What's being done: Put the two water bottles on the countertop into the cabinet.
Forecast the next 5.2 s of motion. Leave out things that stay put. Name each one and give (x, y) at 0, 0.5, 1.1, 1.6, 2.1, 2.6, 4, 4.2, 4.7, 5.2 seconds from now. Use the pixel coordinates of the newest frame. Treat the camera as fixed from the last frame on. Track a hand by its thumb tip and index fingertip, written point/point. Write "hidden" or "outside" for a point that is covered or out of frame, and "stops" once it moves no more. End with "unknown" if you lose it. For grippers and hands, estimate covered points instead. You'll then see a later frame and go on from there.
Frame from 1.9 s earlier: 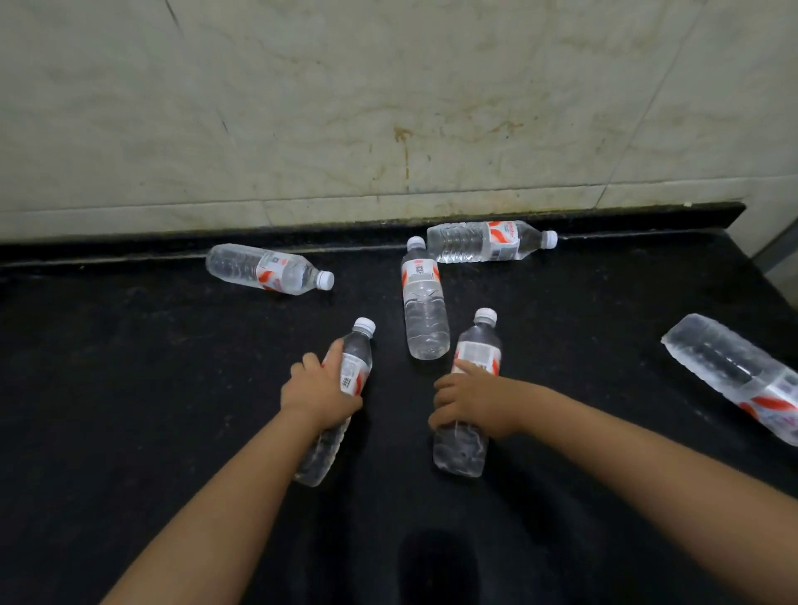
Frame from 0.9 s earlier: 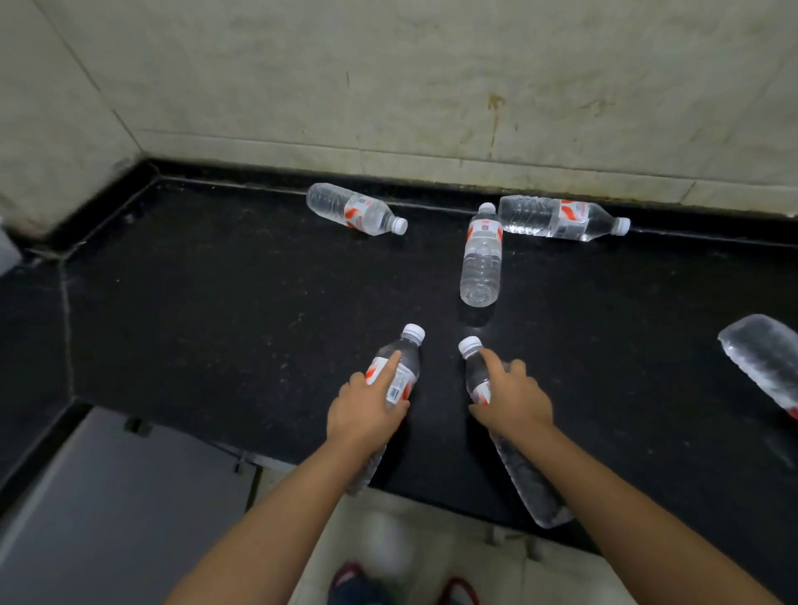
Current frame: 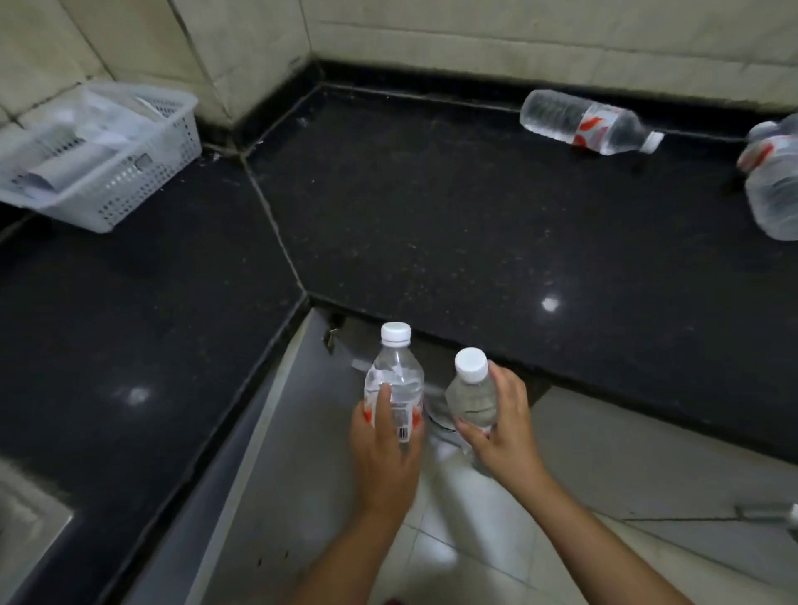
clear water bottle with white cap and red-white label: (394, 399) (404, 395) (423, 377) (420, 376) (416, 380) (418, 372) (435, 345) stops
clear water bottle with white cap and red-white label: (475, 405) (469, 374) (466, 356) (472, 357) (468, 357) (468, 359) (475, 326) (475, 326) (462, 355) (462, 355)
left hand: (429, 425)/(393, 380) (425, 376)/(400, 358) (434, 366)/(411, 339) (432, 353)/(413, 321) (426, 360)/(411, 327) (427, 372)/(402, 336) (435, 350)/(447, 342) (436, 363)/(443, 340) (429, 447)/(430, 408) (579, 405)/(570, 340)
right hand: (455, 424)/(478, 359) (448, 384)/(477, 354) (462, 372)/(468, 327) (450, 346)/(463, 335) (446, 356)/(485, 339) (445, 374)/(489, 344) (454, 354)/(469, 333) (454, 367)/(471, 343) (454, 444)/(464, 407) (735, 451)/(770, 415)

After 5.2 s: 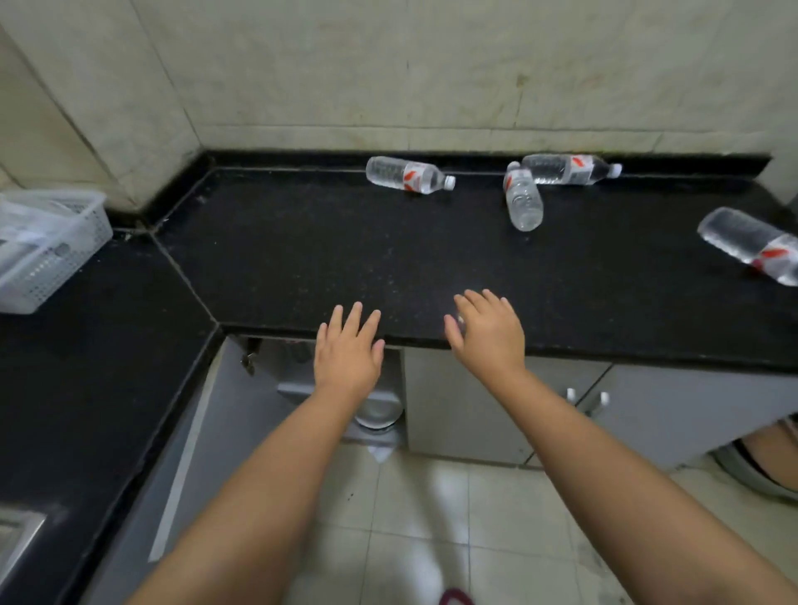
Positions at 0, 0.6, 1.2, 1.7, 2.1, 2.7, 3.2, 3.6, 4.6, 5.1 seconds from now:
clear water bottle with white cap and red-white label: (408, 176) (408, 176) (409, 175) (417, 217) (413, 227) (287, 357) (302, 391) (309, 378) (310, 364) (321, 365)
clear water bottle with white cap and red-white label: (522, 197) (522, 197) (522, 203) (512, 240) (502, 226) (364, 337) (349, 384) (352, 369) stops
left hand: (379, 333)/(372, 301) (433, 173)/(424, 152) (428, 190)/(429, 164) (443, 215)/(432, 189) (428, 224)/(413, 194) (308, 352)/(281, 319) (324, 399)/(304, 376) (325, 369)/(306, 357) (323, 358)/(290, 349) (329, 365)/(304, 346)
right hand: (454, 335)/(463, 313) (514, 161)/(524, 156) (501, 198)/(519, 168) (489, 239)/(494, 203) (483, 228)/(486, 185) (349, 358)/(362, 301) (337, 398)/(348, 363) (343, 371)/(359, 347) (340, 366)/(354, 336) (342, 367)/(351, 337)

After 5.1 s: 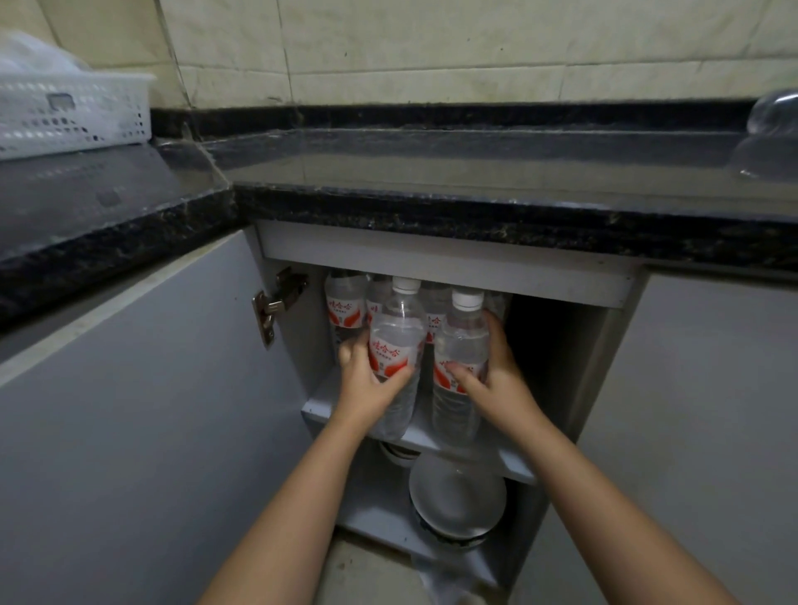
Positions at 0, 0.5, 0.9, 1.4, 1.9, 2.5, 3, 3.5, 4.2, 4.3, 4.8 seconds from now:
clear water bottle with white cap and red-white label: (395, 358) (385, 364) (337, 335) (334, 337) (325, 333) stops
clear water bottle with white cap and red-white label: (460, 368) (447, 368) (384, 345) (382, 344) (370, 340) stops
clear water bottle with white cap and red-white label: (777, 115) (777, 115) (777, 115) (777, 115) (777, 115) (777, 115) (777, 115) (777, 115) (777, 115) (777, 115) outside
left hand: (409, 366)/(369, 326) (401, 389)/(353, 355) (355, 361)/(313, 333) (347, 382)/(334, 329) (334, 378)/(327, 324) (370, 420)/(367, 381) (712, 203)/(656, 152) outside outside outside outside
right hand: (440, 364)/(466, 307) (435, 388)/(471, 311) (374, 361)/(407, 296) (372, 379)/(410, 327) (362, 370)/(397, 325) (403, 409)/(420, 367) outside unknown

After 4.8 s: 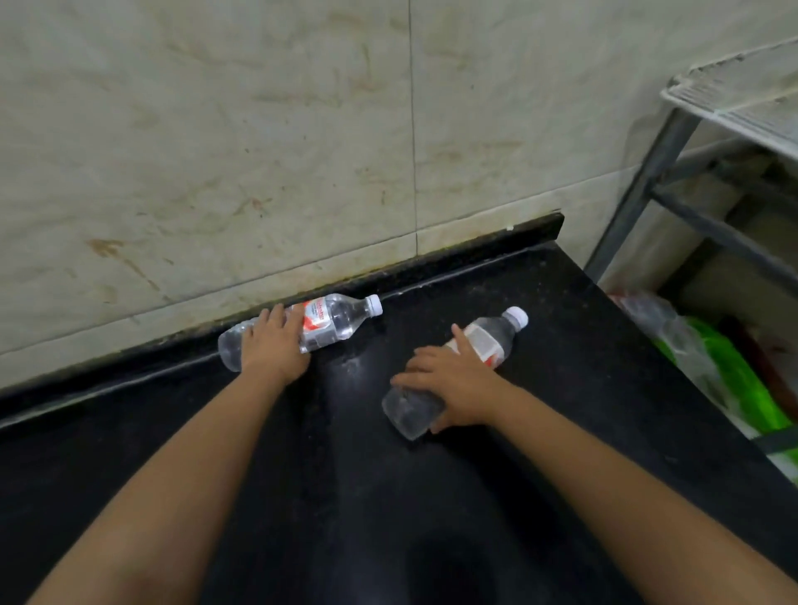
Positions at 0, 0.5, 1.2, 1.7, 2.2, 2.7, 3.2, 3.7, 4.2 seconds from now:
clear water bottle with white cap and red-white label: (299, 329) (317, 385) outside hidden hidden outside outside outside outside
clear water bottle with white cap and red-white label: (454, 372) (446, 379) outside hidden hidden outside outside outside outside
left hand: (305, 346)/(294, 300) (329, 394)/(311, 332) outside/(207, 580) unknown
right hand: (426, 426)/(389, 374) (417, 338)/(460, 302) (375, 587)/(359, 491) unknown

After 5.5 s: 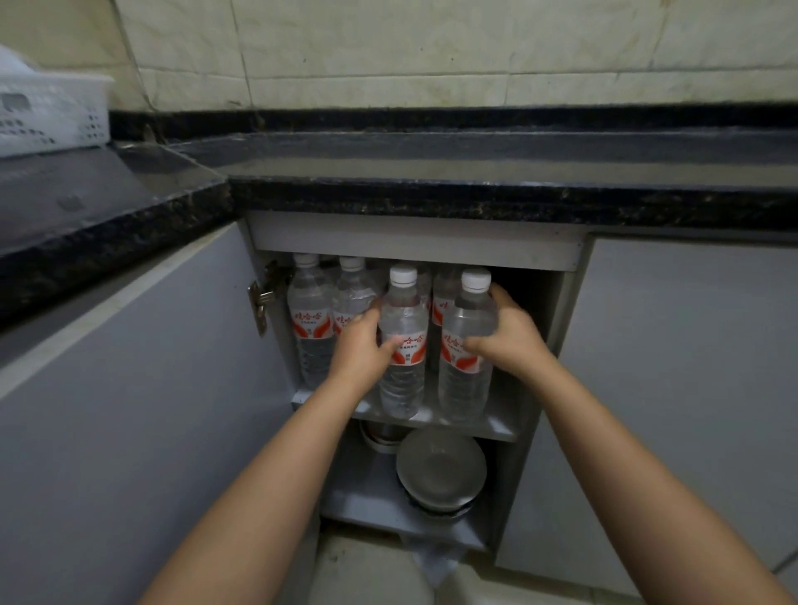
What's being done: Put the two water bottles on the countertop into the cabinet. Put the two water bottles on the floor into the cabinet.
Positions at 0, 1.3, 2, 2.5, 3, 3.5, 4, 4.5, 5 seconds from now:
clear water bottle with white cap and red-white label: (468, 349) (447, 335) stops
left hand: (399, 334)/(389, 304) (391, 402)/(384, 336) (445, 434)/(448, 403) outside outside outside outside outside outside
right hand: (457, 339)/(469, 290) (437, 361)/(450, 331) (472, 412)/(483, 382) outside outside outside outside outside outside

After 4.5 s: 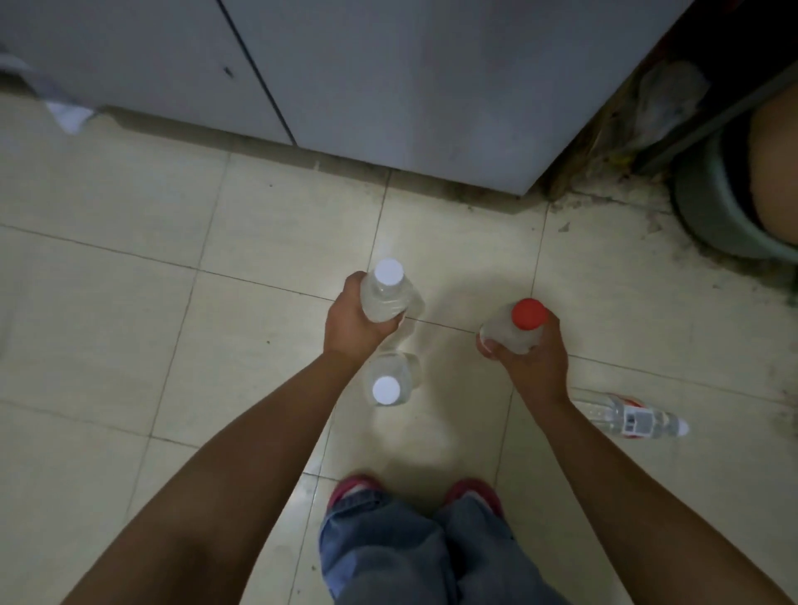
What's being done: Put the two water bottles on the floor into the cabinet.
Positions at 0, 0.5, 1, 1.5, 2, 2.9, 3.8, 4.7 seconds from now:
clear water bottle with white cap and red-white label: (387, 294) hidden hidden hidden hidden hidden hidden outside

